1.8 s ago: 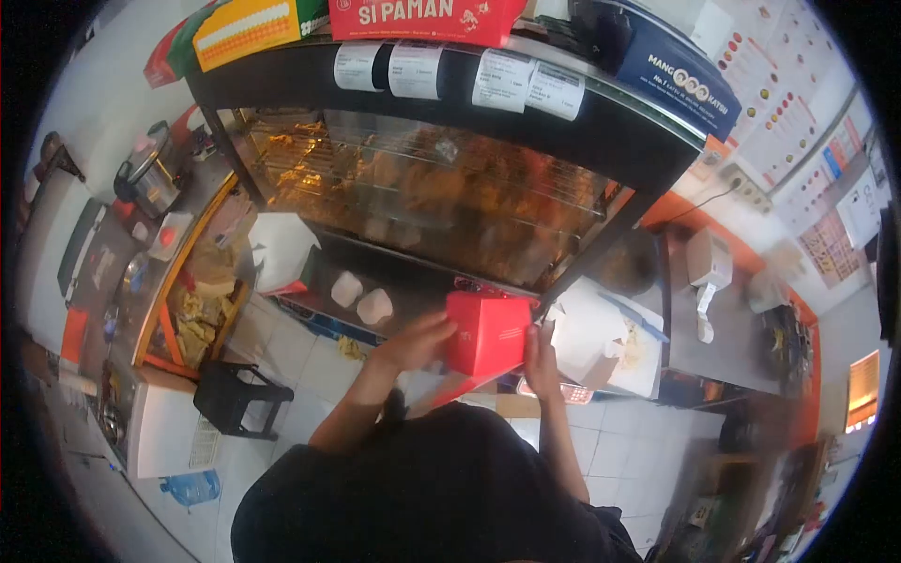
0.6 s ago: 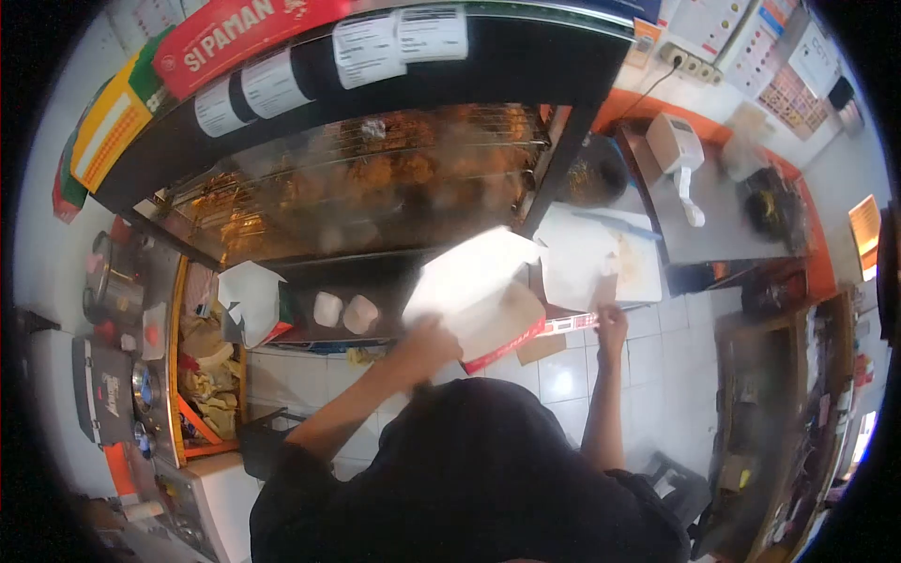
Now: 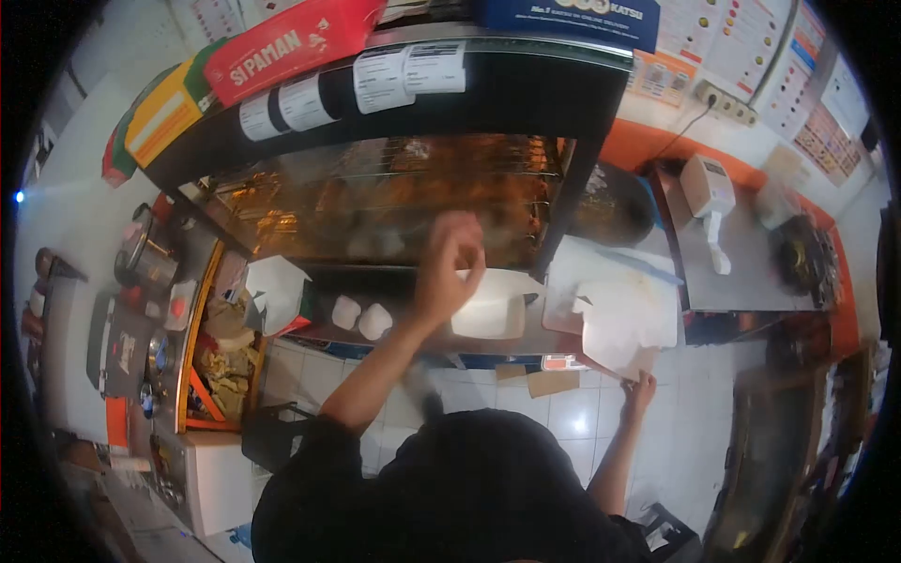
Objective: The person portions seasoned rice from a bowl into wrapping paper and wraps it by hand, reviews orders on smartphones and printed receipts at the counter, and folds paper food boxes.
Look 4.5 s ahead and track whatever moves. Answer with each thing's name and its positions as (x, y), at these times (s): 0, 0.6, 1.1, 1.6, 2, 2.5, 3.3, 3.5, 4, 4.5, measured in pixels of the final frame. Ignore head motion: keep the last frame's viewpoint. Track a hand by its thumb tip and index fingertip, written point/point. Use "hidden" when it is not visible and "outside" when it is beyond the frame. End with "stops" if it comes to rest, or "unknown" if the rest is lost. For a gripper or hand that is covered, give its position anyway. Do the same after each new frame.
red Si Paman paper food box: (619, 327) (627, 335) (637, 323) (652, 312) (654, 326) (603, 345) (558, 382) (561, 376) (445, 359) (322, 334)
printed order receipt: (435, 68) (435, 68) (439, 94) (439, 97) (438, 81) stops
left hand: (478, 254)/(479, 235) (463, 115)/(391, 83) (460, 148)/(397, 112) (447, 153)/(394, 121) (443, 163)/(377, 138) (609, 381)/(626, 357) (531, 365)/(532, 349) (501, 384)/(511, 369) (440, 331)/(460, 324) (355, 326)/(367, 317)
right hand: (643, 370)/(642, 370) (651, 388)/(648, 383) (657, 380)/(656, 376) (671, 378)/(664, 367) (668, 373)/(658, 357) (663, 372)/(668, 350) (592, 395)/(602, 360) (617, 371)/(611, 345) (477, 391)/(477, 358) (378, 343)/(377, 317)

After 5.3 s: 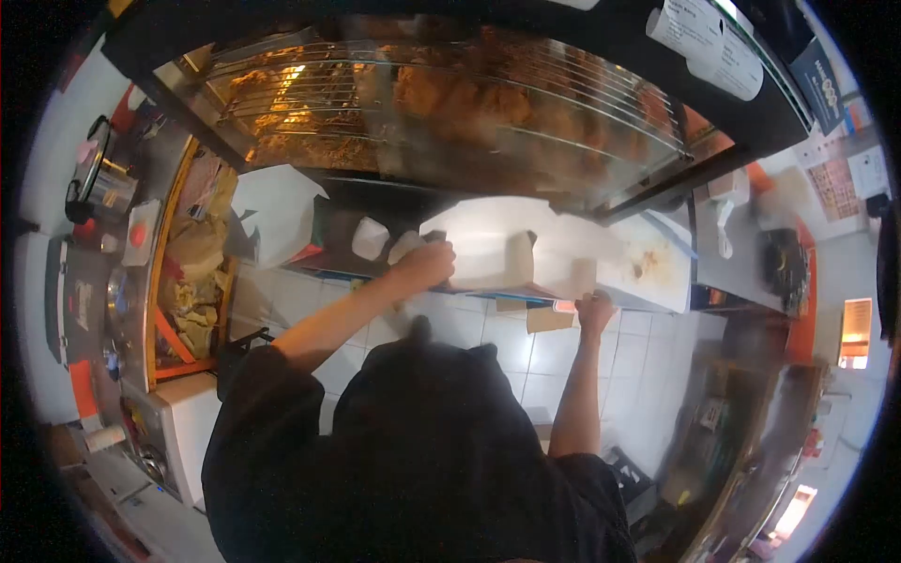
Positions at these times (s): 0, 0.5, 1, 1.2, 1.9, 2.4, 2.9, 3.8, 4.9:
green and red paper food box: (277, 215) (277, 215) (277, 215) (277, 215) (277, 215) (277, 215) (281, 211) (265, 232) (260, 275)
paper-wrapped rice portion: (404, 248) (415, 251) (467, 255) (486, 246) (473, 241) (463, 238) stops
paper-wrapped rice portion: (369, 238) (369, 238) (369, 238) (376, 235) (462, 251) (564, 255) (556, 258) (539, 263) (539, 263)
left hand: (442, 273)/(440, 275) (427, 267)/(421, 225) (450, 270)/(431, 220) (390, 252)/(363, 214) (471, 280)/(452, 225) (410, 229)/(398, 214) (263, 246)/(248, 247) (211, 244)/(218, 256) (232, 353)/(244, 338)
right hand: (585, 294)/(586, 292) (557, 308)/(565, 303) (465, 261)/(464, 247) (485, 237)/(481, 228) (484, 266)/(486, 253) (564, 256)/(577, 242) (565, 250)/(583, 238) (283, 249)/(297, 235) (309, 269)/(310, 243)

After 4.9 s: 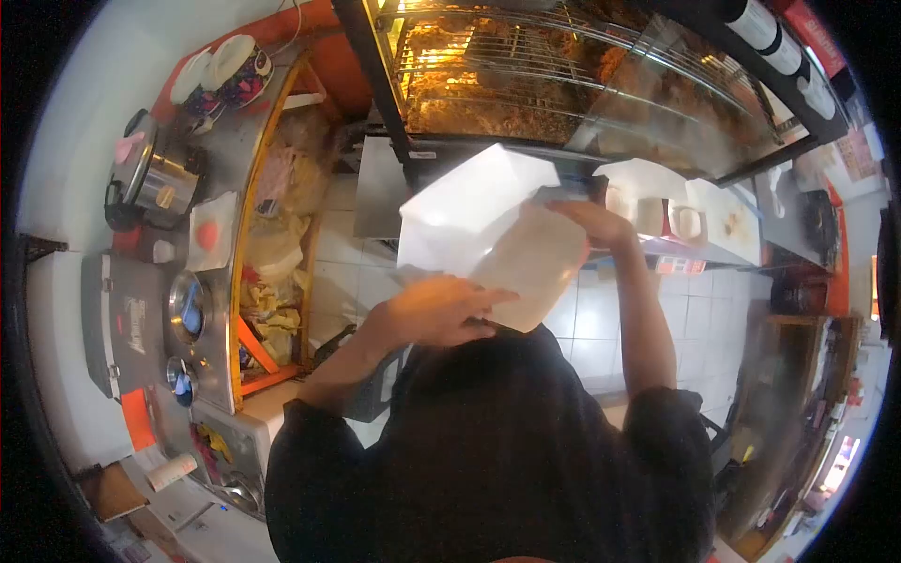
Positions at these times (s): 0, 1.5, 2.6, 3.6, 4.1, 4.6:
green and red paper food box: (490, 239) (424, 273) (415, 195) (505, 166) (506, 181) (475, 175)
left hand: (488, 328)/(500, 308) (394, 217)/(399, 209) (450, 227)/(449, 226) (448, 241)/(451, 235) (457, 312)/(452, 285) (348, 323)/(338, 304)
right hand: (558, 227)/(542, 203) (462, 289)/(441, 261) (448, 243)/(465, 221) (565, 163)/(559, 169) (547, 201)/(546, 203) (425, 231)/(430, 228)

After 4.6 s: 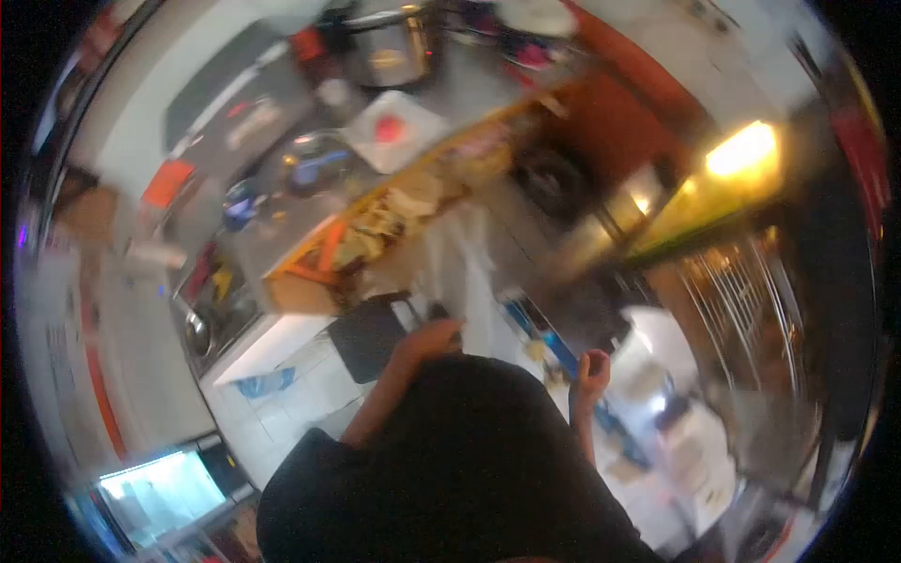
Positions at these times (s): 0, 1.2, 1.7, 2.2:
paper-wrapped rice portion: hidden hidden (247, 119) (231, 103)
gray cooler lid: (222, 87) (206, 71) (200, 52) (195, 35)
left hand: (456, 345)/(460, 319) (197, 94)/(186, 75) unknown
right hand: (586, 355)/(588, 355) (260, 61)/(262, 60) unknown

